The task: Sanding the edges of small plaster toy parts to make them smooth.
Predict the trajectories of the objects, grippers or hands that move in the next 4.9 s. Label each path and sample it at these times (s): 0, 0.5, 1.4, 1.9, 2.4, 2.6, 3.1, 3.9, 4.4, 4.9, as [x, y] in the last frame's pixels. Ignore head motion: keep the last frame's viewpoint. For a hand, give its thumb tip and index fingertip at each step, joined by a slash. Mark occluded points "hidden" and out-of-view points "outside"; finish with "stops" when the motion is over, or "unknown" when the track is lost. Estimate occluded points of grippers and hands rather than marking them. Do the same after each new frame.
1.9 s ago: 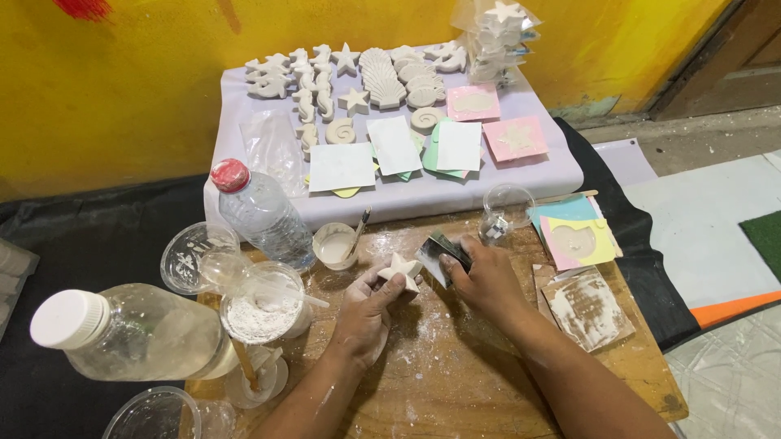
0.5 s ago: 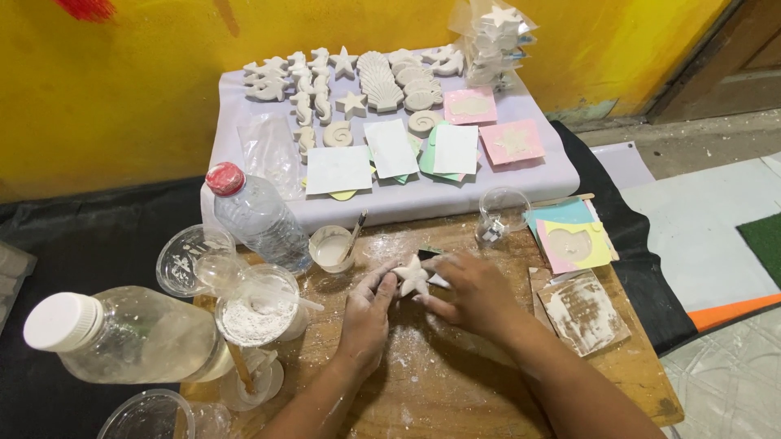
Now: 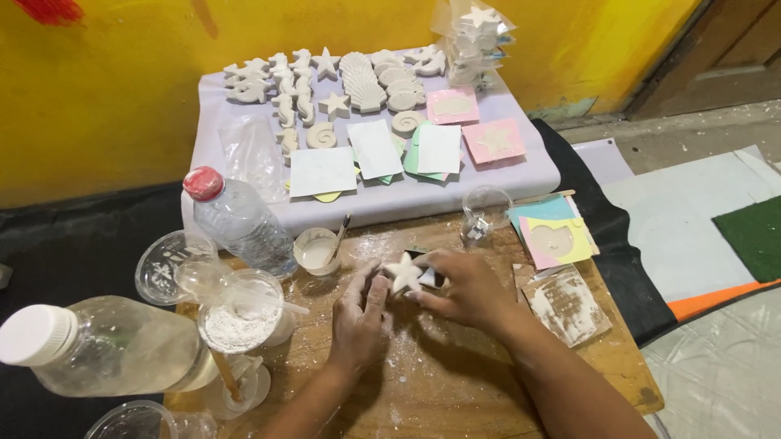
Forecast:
white plaster starfish: [404, 273] [397, 281] [437, 232] [388, 282] [415, 328] [417, 357] [418, 384] [421, 398] [423, 375] [425, 384]
folded dark sandpaper: [423, 267] [416, 272] [428, 369] stops
left hand: [380, 281]/[380, 263] [393, 287]/[392, 278] [432, 331]/[436, 316] [375, 278]/[387, 281] [398, 322]/[421, 316] [405, 352]/[429, 348] [407, 377]/[428, 375] [410, 390]/[434, 384] [406, 368]/[433, 364] [411, 377]/[435, 368]
right hand: [415, 295]/[410, 271] [412, 310]/[409, 276] [432, 256]/[447, 232] [413, 276]/[412, 245] [399, 278]/[376, 236] [375, 294]/[359, 286] [356, 290]/[344, 249] [404, 306]/[371, 317] [389, 317]/[361, 282] [392, 312]/[403, 247]

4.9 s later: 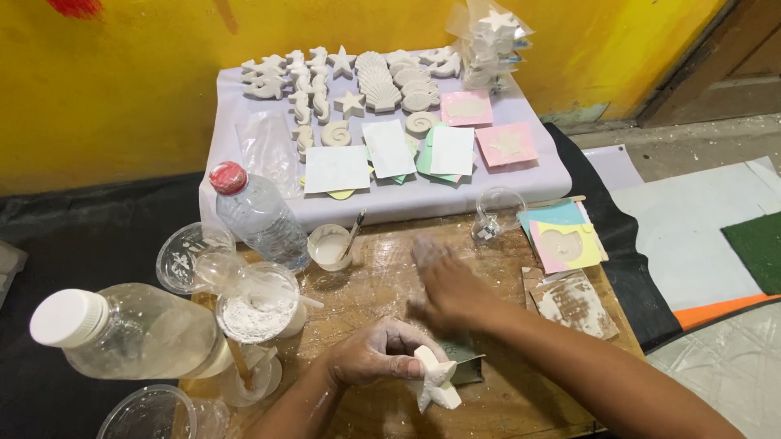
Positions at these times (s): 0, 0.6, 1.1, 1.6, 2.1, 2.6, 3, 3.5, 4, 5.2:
white plaster starfish: [434, 379] [432, 375] [434, 376] [435, 377] [438, 393] [438, 396] [433, 382] [403, 282] [393, 272] [398, 275]
clear plastic cup with small metal pieces: [497, 216] [507, 213] [524, 211] stops
left hand: [422, 371]/[444, 364] [415, 366]/[441, 356] [419, 368]/[443, 363] [420, 368]/[446, 363] [424, 385]/[448, 381] [422, 390]/[449, 383] [416, 376]/[443, 372] [383, 282]/[405, 273] [375, 271]/[396, 265] [385, 270]/[397, 277]
right hand: [402, 309]/[415, 245] [436, 275]/[449, 239] [393, 294]/[415, 227] [410, 280]/[435, 229] [390, 360]/[376, 347] [367, 282]/[355, 249] [391, 308]/[362, 303] [421, 372]/[388, 337] [388, 366]/[386, 322] [410, 312]/[409, 255]

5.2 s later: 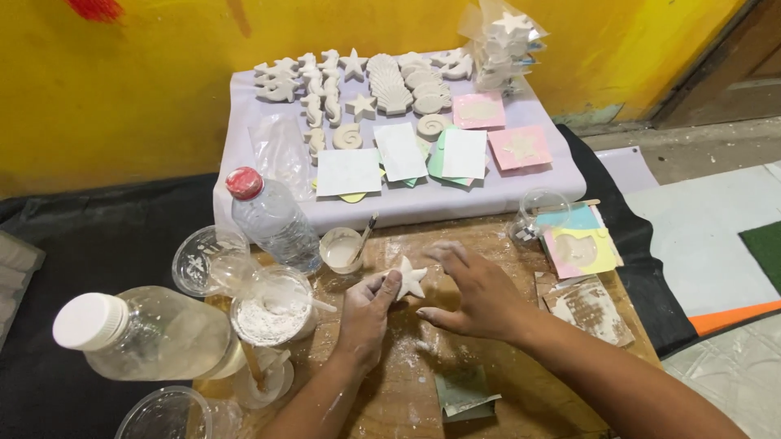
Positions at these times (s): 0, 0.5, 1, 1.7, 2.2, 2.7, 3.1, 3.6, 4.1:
white plaster starfish: [409, 278] [403, 241] [384, 244] stops
left hand: [396, 273]/[408, 280] [391, 284]/[405, 307] [417, 302]/[407, 343] [395, 298]/[408, 311] [394, 300]/[412, 306] [394, 290]/[400, 273] [426, 299]/[414, 322] [425, 297]/[423, 294] [416, 293]/[420, 293]
right hand: [421, 315]/[420, 258] [411, 264]/[410, 235] [391, 265]/[394, 234] [433, 291]/[420, 287] [413, 326]/[408, 320] [420, 303]/[423, 306] [434, 205]/[439, 169] [394, 108]/[394, 75] [388, 118]/[387, 84]

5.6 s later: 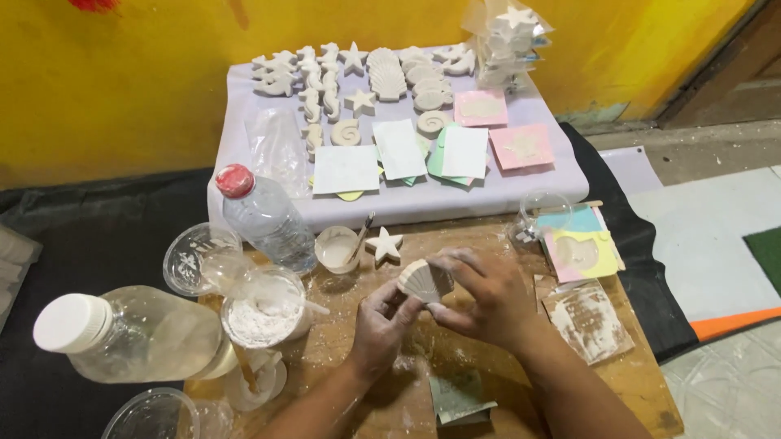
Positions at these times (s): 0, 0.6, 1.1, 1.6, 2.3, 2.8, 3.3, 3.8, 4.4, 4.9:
folded dark sandpaper: [461, 396] [461, 396] [455, 401] [496, 312] [466, 284] [476, 273] [455, 313] [458, 317] [468, 315] [466, 299]
white plaster scallop shell: [420, 282] [417, 295] [412, 294] [408, 284] [409, 304] [402, 295] [401, 294] [404, 297] stops
left hand: [419, 302]/[427, 285] [422, 317]/[410, 296] [421, 314]/[404, 291] [401, 296]/[414, 281] [406, 313]/[422, 296] [394, 299]/[413, 281] [397, 299]/[413, 287] [402, 304]/[418, 283] [400, 305]/[419, 288] [407, 317]/[413, 292]
right hand: [428, 307]/[434, 261] [472, 261]/[484, 259] [461, 382]/[443, 380] [495, 289]/[495, 297] [466, 265]/[451, 268] [471, 281]/[475, 265] [457, 311]/[452, 297] [453, 314]/[456, 303] [456, 331]/[461, 301] [457, 316]/[461, 296]

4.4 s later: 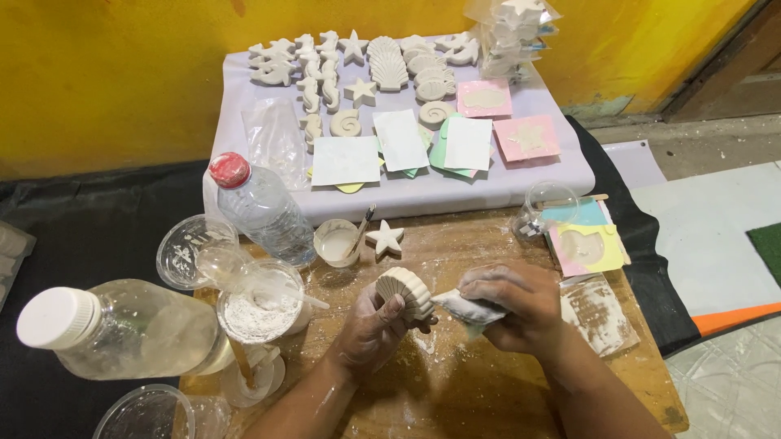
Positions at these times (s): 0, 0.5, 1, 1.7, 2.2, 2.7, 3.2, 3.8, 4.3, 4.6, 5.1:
folded dark sandpaper: [470, 310] [468, 292] [472, 288] [474, 289] [469, 297] [480, 284] [460, 303] [446, 313] [454, 297] [455, 288] [450, 295]
left hand: [399, 299]/[419, 281] [407, 311]/[412, 286] [409, 320]/[413, 290] [418, 324]/[419, 294] [417, 323]/[420, 296] [419, 323]/[422, 296] [408, 308]/[418, 288] stops
right hand: [459, 327]/[464, 296] [459, 311]/[462, 290] [457, 294]/[464, 281] [459, 299]/[468, 290] [457, 304]/[457, 281] [464, 293]/[475, 275] [447, 317]/[457, 293] [433, 319]/[442, 307] [444, 311]/[455, 292] [452, 293]/[454, 277] [441, 298]/[446, 285]

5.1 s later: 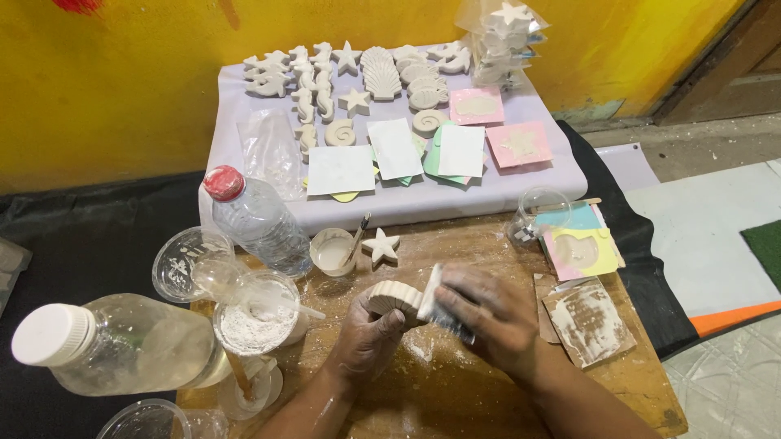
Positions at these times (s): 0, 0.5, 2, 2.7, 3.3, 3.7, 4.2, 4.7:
folded dark sandpaper: [444, 304] [444, 293] [449, 285] [446, 290] [443, 293] [478, 288] [461, 284] [454, 292]
left hand: [400, 314]/[412, 299] [403, 319]/[416, 303] [396, 315]/[408, 292] [394, 312]/[405, 292] [395, 314]/[404, 292] [393, 310]/[405, 280] [402, 309]/[409, 291] [403, 313]/[413, 289]
right hand: [436, 306]/[440, 294] [434, 301]/[438, 283] [454, 289]/[446, 268] [444, 290]/[444, 276] [444, 293]/[440, 279] [464, 295]/[465, 281] [454, 300]/[457, 296] [445, 295]/[446, 297]

